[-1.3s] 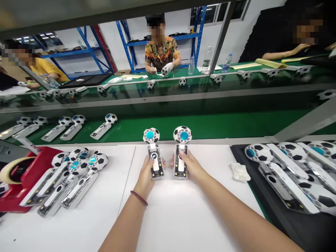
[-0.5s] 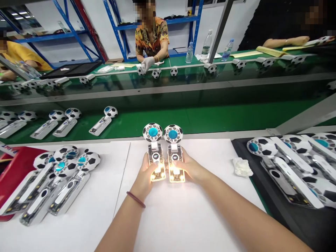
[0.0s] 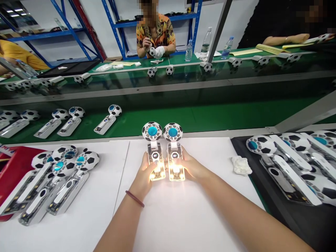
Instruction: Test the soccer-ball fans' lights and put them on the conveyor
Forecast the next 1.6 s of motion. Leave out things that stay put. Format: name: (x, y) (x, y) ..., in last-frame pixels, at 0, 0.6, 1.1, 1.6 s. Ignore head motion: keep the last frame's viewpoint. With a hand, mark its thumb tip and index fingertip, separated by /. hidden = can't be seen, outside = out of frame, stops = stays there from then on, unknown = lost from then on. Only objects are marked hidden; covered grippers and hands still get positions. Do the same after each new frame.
right hand: (172, 160)/(171, 145) (172, 163)/(171, 145) (173, 166)/(171, 144) (172, 167)/(171, 145)

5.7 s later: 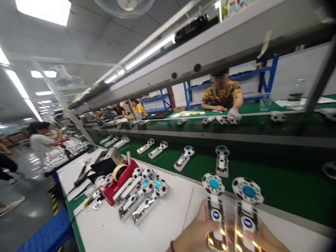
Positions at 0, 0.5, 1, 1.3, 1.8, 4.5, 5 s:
soccer-ball handheld fan: (215, 212) (212, 206) (213, 206) (214, 207) (214, 206) outside outside
soccer-ball handheld fan: (248, 217) (247, 213) (248, 214) (249, 214) (247, 214) outside outside
soccer-ball handheld fan: (158, 149) (158, 149) (158, 149) (158, 149) (158, 149) (193, 157) (201, 172)
left hand: (222, 225)/(215, 197) (222, 221)/(214, 201) (222, 220)/(215, 203) (223, 221)/(215, 203) (226, 227)/(215, 202) (196, 158)/(194, 157) (205, 166)/(200, 161)
right hand: (240, 218)/(234, 204) (243, 226)/(237, 208) (244, 227)/(238, 208) (245, 228)/(239, 208) (246, 232)/(240, 211) unknown

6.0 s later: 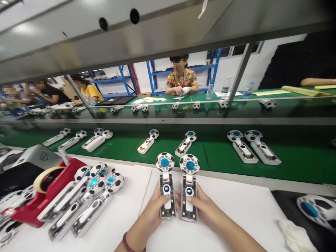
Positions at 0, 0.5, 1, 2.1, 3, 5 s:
soccer-ball handheld fan: (166, 185) (168, 188) (168, 188) (168, 189) (161, 204) (309, 139)
soccer-ball handheld fan: (189, 187) (187, 189) (187, 189) (187, 189) (201, 203) outside
soccer-ball handheld fan: (100, 141) (100, 141) (100, 141) (100, 141) (100, 141) (151, 149)
left hand: (172, 194)/(170, 187) (174, 197)/(173, 187) (174, 197)/(174, 185) (175, 201)/(172, 184) (171, 210)/(174, 195) (152, 146)/(151, 148)
right hand: (187, 196)/(184, 184) (186, 197)/(181, 183) (187, 197)/(181, 183) (186, 202)/(182, 181) (198, 198)/(191, 185) unknown

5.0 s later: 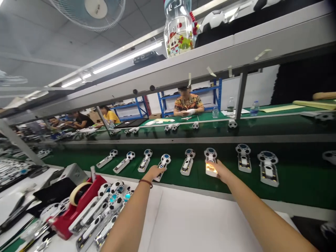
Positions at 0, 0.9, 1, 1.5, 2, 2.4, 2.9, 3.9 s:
soccer-ball handheld fan: hidden (201, 197) (199, 202) stops
soccer-ball handheld fan: (162, 167) (178, 196) (178, 198) stops
left hand: (163, 165)/(162, 166) (182, 200)/(178, 193) (180, 199)/(180, 199) (184, 204)/(181, 197) (185, 204)/(181, 197) (185, 206)/(181, 197) (185, 210)/(182, 198) (185, 210)/(183, 197)

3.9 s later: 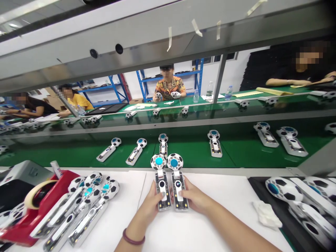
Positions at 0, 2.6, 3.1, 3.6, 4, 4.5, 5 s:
soccer-ball handheld fan: (178, 182) (208, 201) (193, 208) stops
soccer-ball handheld fan: (162, 182) hidden (196, 140) stops
soccer-ball handheld fan: (163, 143) (175, 146) (193, 155) (205, 150) (211, 147) (195, 158) (191, 159)
soccer-ball handheld fan: (136, 151) (136, 151) (136, 151) (172, 148) (163, 141) (153, 164) (156, 166)
left hand: (167, 191)/(165, 179) (171, 159)/(166, 157) (177, 163)/(176, 158) (175, 144)/(175, 146) (164, 143)/(162, 143) (149, 154)/(154, 157) (161, 171)/(158, 165)
right hand: (177, 194)/(174, 176) (197, 201)/(185, 171) (196, 138)/(188, 142) (213, 132)/(197, 141) (208, 132)/(201, 135) (191, 152)/(192, 142) (187, 166)/(188, 159)

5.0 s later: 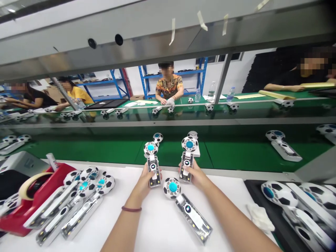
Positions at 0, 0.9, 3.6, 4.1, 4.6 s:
soccer-ball handheld fan: (187, 159) (184, 161) (261, 128) (223, 132) (223, 132)
soccer-ball handheld fan: (152, 164) (154, 165) (145, 130) (170, 127) (170, 127)
soccer-ball handheld fan: (157, 139) (157, 139) (157, 139) (202, 145) (150, 158)
left hand: (156, 169)/(154, 163) (159, 171)/(155, 163) (154, 135)/(151, 132) (172, 146)/(172, 143) (142, 142)/(154, 141)
right hand: (183, 165)/(184, 159) (182, 171)/(182, 159) (233, 127)/(236, 121) (191, 155)/(198, 142) (160, 196)/(155, 162)

